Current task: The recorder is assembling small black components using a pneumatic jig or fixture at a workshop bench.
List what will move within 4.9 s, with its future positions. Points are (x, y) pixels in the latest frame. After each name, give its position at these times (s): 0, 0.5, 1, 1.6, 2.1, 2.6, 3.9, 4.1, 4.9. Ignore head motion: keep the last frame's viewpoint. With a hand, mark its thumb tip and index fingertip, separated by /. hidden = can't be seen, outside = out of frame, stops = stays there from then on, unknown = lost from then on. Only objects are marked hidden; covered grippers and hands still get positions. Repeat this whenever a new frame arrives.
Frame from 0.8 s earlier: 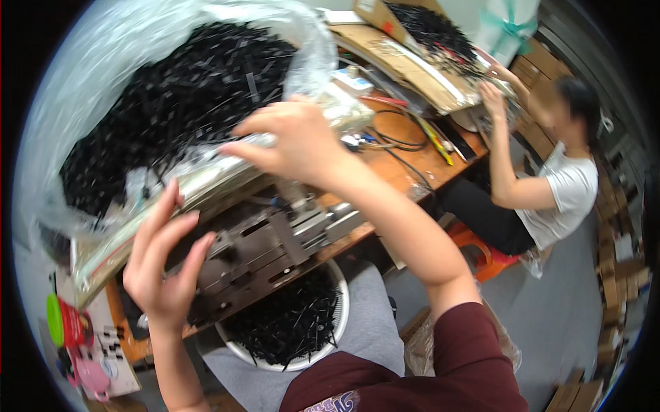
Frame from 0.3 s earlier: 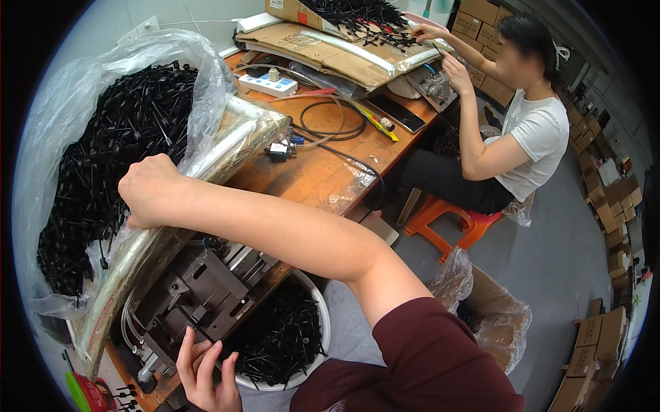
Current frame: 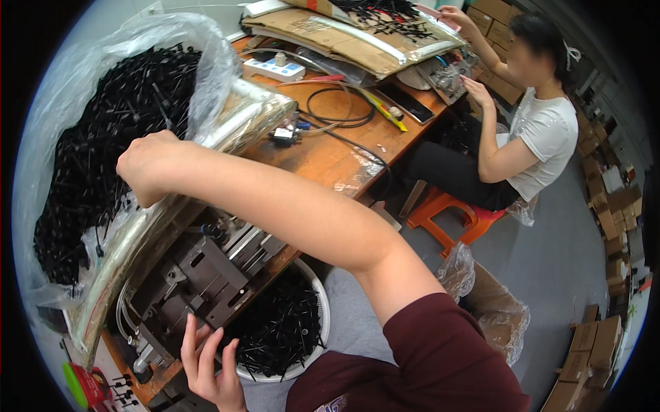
bunch of black plastic wands: hidden (139, 175) (149, 99) (159, 124) (232, 282) (256, 343) (218, 356) (219, 357) (188, 363)
black plastic wand: (201, 320) (219, 320) (205, 308) (196, 299) hidden hidden hidden hidden hidden
left hand: (234, 344)/(219, 334) (249, 345)/(232, 335) (243, 342)/(226, 332) (232, 332)/(219, 326) (237, 342)/(210, 323) (238, 357)/(244, 326) (210, 364)/(214, 336) (210, 364)/(210, 335) (192, 378)/(189, 355)
right hand: (149, 191)/(143, 183) (152, 176)/(144, 171) (141, 100)/(139, 98) (179, 80)/(160, 84) (238, 255)/(228, 250) (251, 338)/(247, 334) (255, 398)/(246, 389) (252, 398)/(241, 388) (253, 343)/(228, 335)

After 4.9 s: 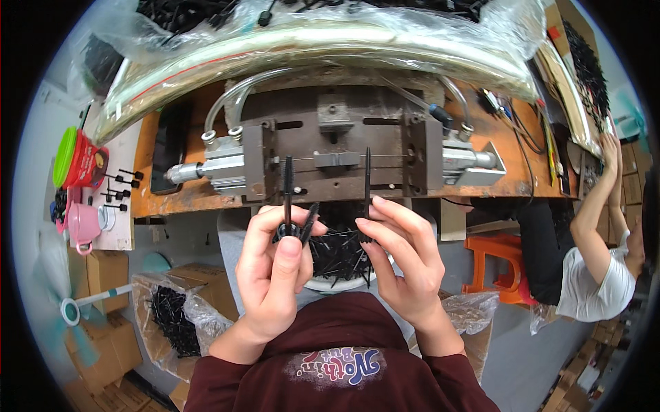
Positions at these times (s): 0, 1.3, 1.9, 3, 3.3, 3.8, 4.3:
bunch of black plastic wands: (291, 218) (274, 210) (306, 206) (275, 212) (318, 211) (259, 202) (301, 181)
black plastic wand: (367, 196) (342, 179) hidden hidden hidden hidden hidden
black plastic wand: hidden hidden (361, 199) (343, 193) hidden hidden hidden
black plastic wand: hidden hidden hidden hidden (328, 248) (342, 164) (341, 159)
left hand: (286, 241)/(298, 208) (259, 209)/(273, 152) (302, 217)/(300, 165) (288, 228)/(302, 209) (315, 226)/(336, 219) (282, 222)/(289, 178) (297, 245)/(283, 182)
right hand: (371, 245)/(367, 220) (349, 233)/(348, 214) (350, 259)/(351, 239) (346, 245)/(347, 221) (340, 270)/(333, 253) (348, 213)/(343, 199) (352, 212)/(346, 199)

